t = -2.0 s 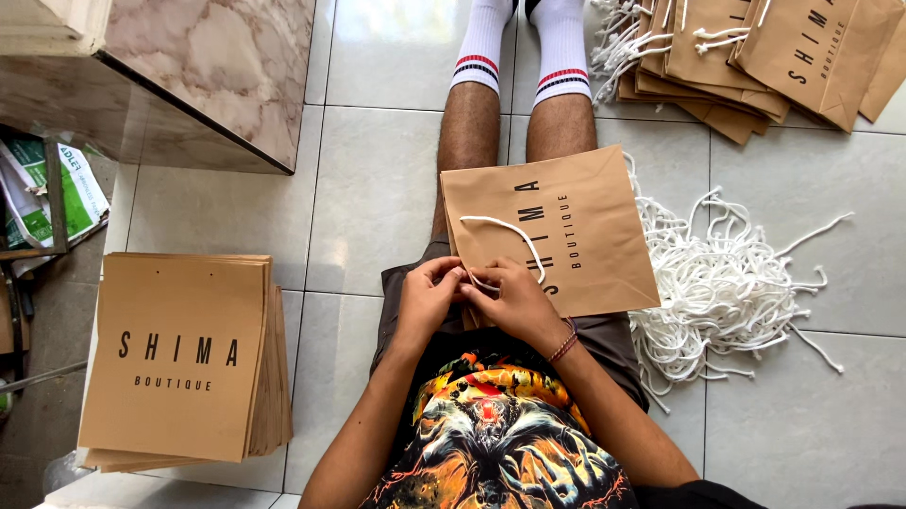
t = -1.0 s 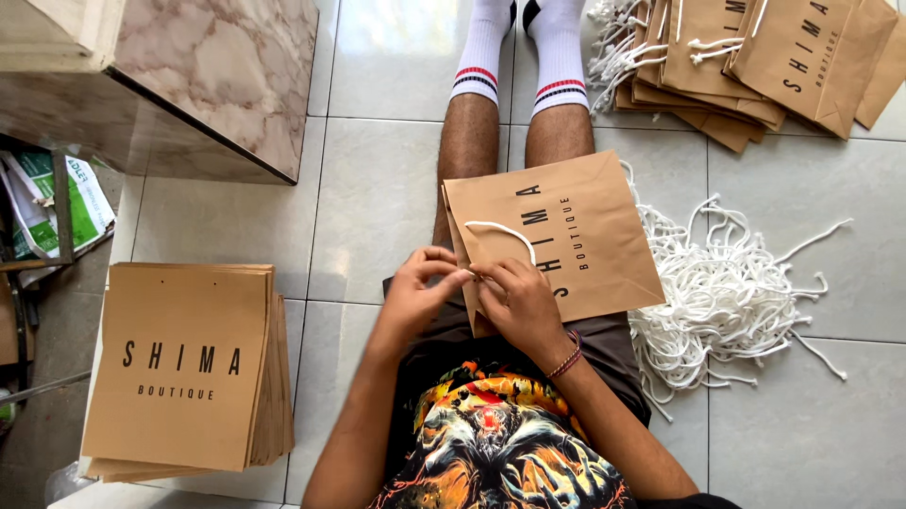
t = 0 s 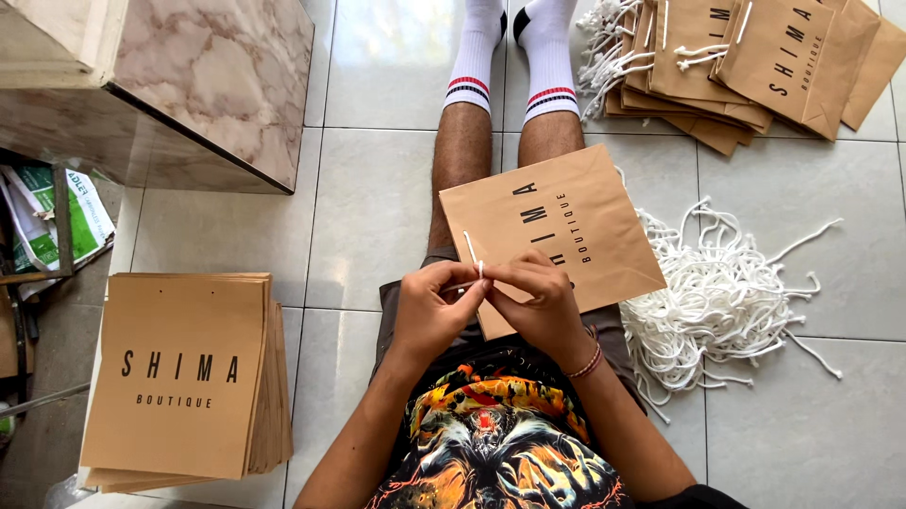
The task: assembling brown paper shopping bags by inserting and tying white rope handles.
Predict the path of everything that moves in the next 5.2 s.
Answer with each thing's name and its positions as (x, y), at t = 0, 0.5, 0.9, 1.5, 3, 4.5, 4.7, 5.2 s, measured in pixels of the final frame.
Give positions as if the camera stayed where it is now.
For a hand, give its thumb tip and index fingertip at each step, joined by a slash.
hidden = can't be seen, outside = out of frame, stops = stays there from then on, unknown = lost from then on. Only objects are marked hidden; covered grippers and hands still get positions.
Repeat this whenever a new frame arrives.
brown SHIMA paper bag: (552, 238) (552, 238) (552, 237) (541, 240) (544, 274) (536, 274) stops
white rope handle: (478, 267) (484, 269) (487, 272) (472, 255) (421, 236) stops
white rope handle: hidden hidden hidden hidden (602, 283) (563, 279) stops
left hand: (494, 283)/(487, 275) (489, 283)/(488, 278) (496, 285)/(495, 280) (467, 278)/(451, 257) (506, 291)/(509, 261) (446, 268)/(440, 250) (448, 263)/(443, 246) (451, 257)/(452, 246)
right hand: (482, 280)/(475, 272) (495, 276)/(490, 272) (504, 277)/(501, 280) (617, 224)/(649, 203) (510, 280)/(511, 270) (458, 247)/(464, 245) (457, 249)/(462, 245) (463, 261)/(451, 251)

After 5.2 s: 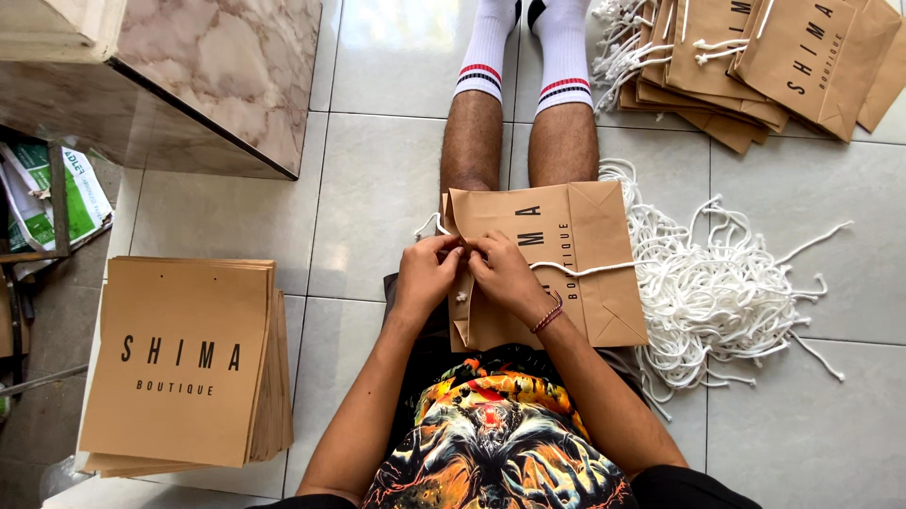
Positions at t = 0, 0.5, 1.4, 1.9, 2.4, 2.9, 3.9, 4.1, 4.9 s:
white rope handle: (569, 270) (569, 269) (500, 254) (500, 255) (491, 248) (489, 248) (511, 225) (497, 230) (502, 230)
left hand: (460, 249)/(461, 238) (454, 252)/(448, 252) (457, 255)/(473, 252) (486, 252)/(483, 249) (480, 253)/(482, 251) (493, 254)/(490, 250) (460, 252)/(474, 240) (499, 279)/(505, 261) (472, 285)/(463, 269)
right hand: (472, 254)/(460, 243) (472, 260)/(459, 247) (469, 263)/(465, 233) (484, 254)/(476, 245) (488, 249)/(486, 246) (497, 245)/(491, 249) (539, 265)/(529, 249) (505, 276)/(501, 273) (478, 286)/(475, 284)

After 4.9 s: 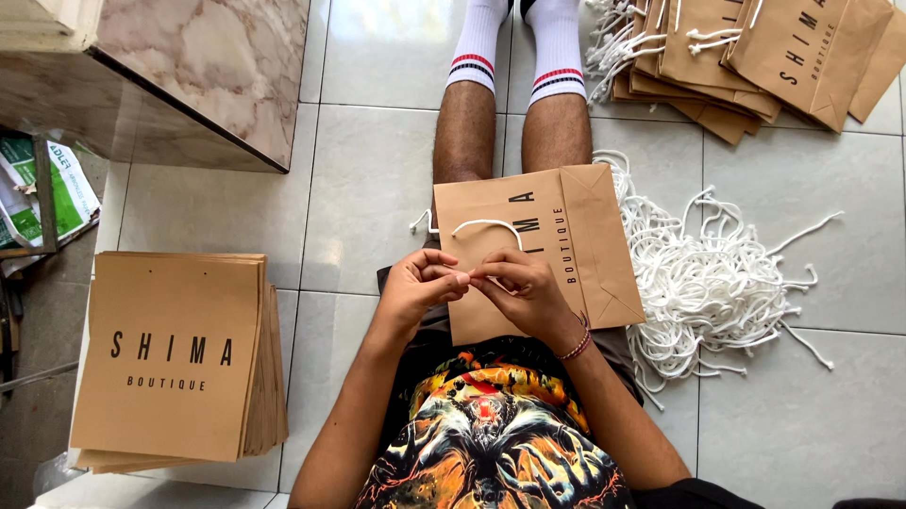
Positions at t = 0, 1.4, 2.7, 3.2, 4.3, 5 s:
brown SHIMA paper bag: (538, 253) (545, 242) (550, 239) (553, 239) (548, 239) (537, 232)
white rope handle: (423, 221) (423, 221) (423, 221) (423, 221) (446, 229) (416, 233)
white rope handle: (495, 223) (507, 235) (478, 263) (483, 269) (468, 292) (475, 288)
left hand: (466, 279)/(457, 263) (463, 298)/(452, 293) (493, 283)/(487, 277) (494, 283)/(493, 280) (458, 261)/(453, 237) (374, 230)/(374, 239)
right hand: (472, 280)/(469, 278) (479, 297)/(471, 287) (485, 278)/(479, 271) (498, 276)/(495, 273) (494, 289)/(485, 269) (500, 283)/(486, 277)

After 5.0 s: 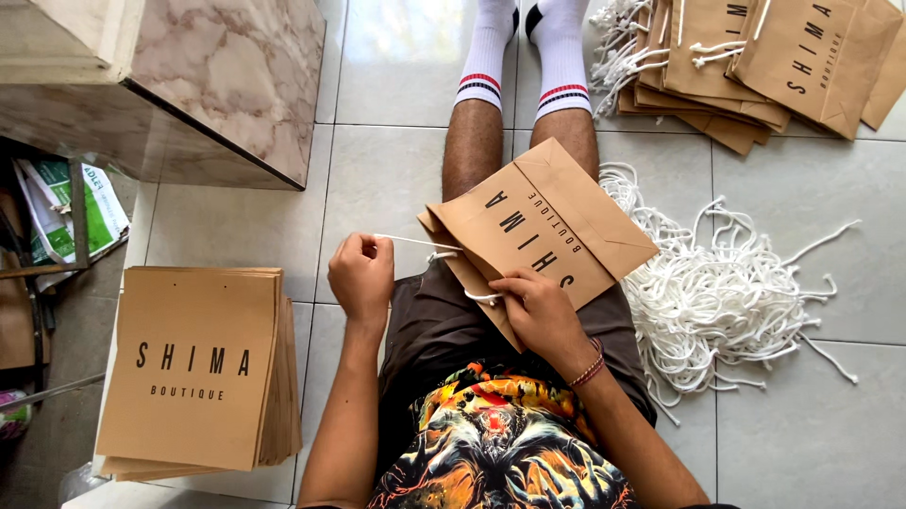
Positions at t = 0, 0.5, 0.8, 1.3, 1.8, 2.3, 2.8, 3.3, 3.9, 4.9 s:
brown SHIMA paper bag: (541, 240) (546, 231) (533, 231) (535, 222) (686, 57) (686, 57) (686, 57) hidden hidden hidden
white rope handle: (418, 243) (432, 223) (432, 223) (432, 223) hidden hidden hidden hidden hidden hidden
white rope handle: (481, 297) (471, 288) (463, 283) (458, 249) (616, 51) hidden hidden hidden hidden hidden
stack of flat brown paper bags: (194, 368) (194, 368) (194, 368) (194, 368) (194, 368) (194, 368) (148, 372) (178, 352) (180, 377) (126, 381)
left hand: (380, 242)/(380, 250) (483, 284)/(481, 294) (454, 274)/(466, 270) (471, 290)/(453, 235) (471, 257)/(478, 238) (347, 274)/(338, 259) (267, 345)/(242, 325) (153, 399)/(100, 430) (172, 429)/(150, 473) (66, 446)/(106, 468)
right hand: (502, 290)/(489, 285) (489, 298)/(489, 293) (479, 344)/(476, 340) (623, 235)/(629, 212) (723, 151)/(748, 142) (417, 316)/(402, 310) (265, 314)/(250, 274) (277, 300)/(273, 257) (250, 300)/(237, 277) (239, 283)/(235, 267)

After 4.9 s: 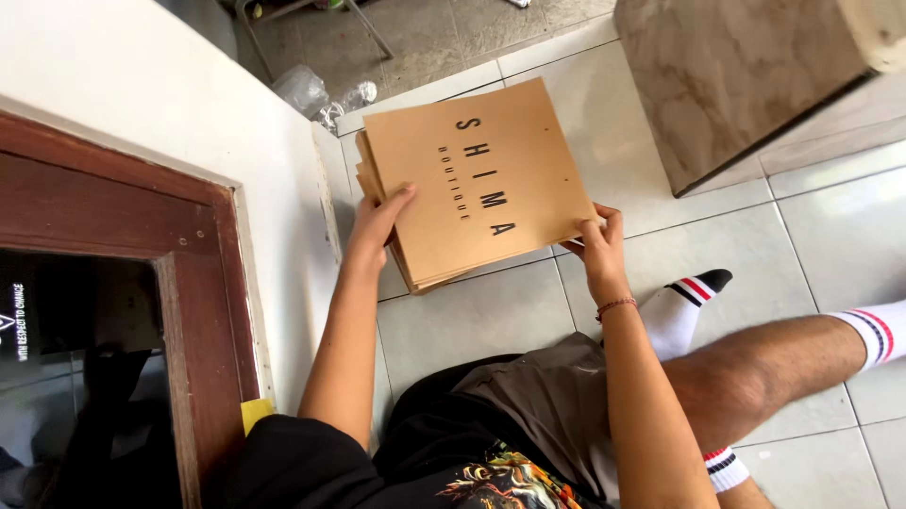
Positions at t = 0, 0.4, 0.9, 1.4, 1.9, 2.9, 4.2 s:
stack of flat brown paper bags: (478, 180) (488, 167) (522, 158) (466, 185) (462, 196) outside outside
left hand: (428, 174)/(398, 190) (440, 161)/(416, 160) (416, 193)/(402, 158) (422, 207)/(392, 147) (432, 219)/(399, 170) outside outside
right hand: (583, 224)/(593, 209) (599, 221)/(598, 215) (565, 244)/(591, 207) (511, 230)/(546, 200) (514, 233)/(555, 190) outside outside

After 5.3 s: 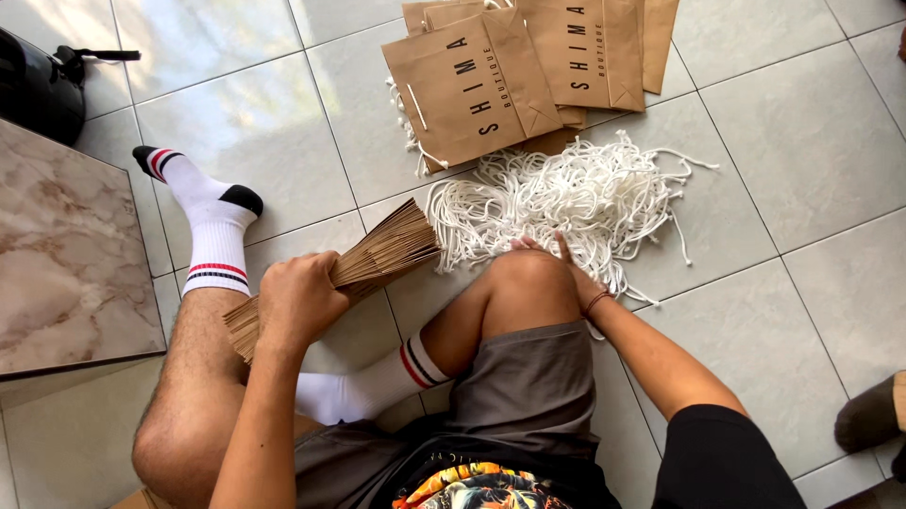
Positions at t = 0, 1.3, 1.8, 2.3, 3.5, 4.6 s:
brown SHIMA paper bag: (471, 88) (471, 88) (471, 61) (482, 65) stops
pile of white ropes: (563, 205) (525, 184) (525, 184) (516, 181) (532, 194) (544, 190)
pile of brown bags with handles: (555, 79) (555, 79) (534, 74) (540, 78) stops
right hand: (530, 278)/(509, 257) (489, 229)/(489, 247) (441, 168)/(438, 151) (447, 199)/(455, 187) (497, 206)/(518, 194) (537, 174)/(563, 147)

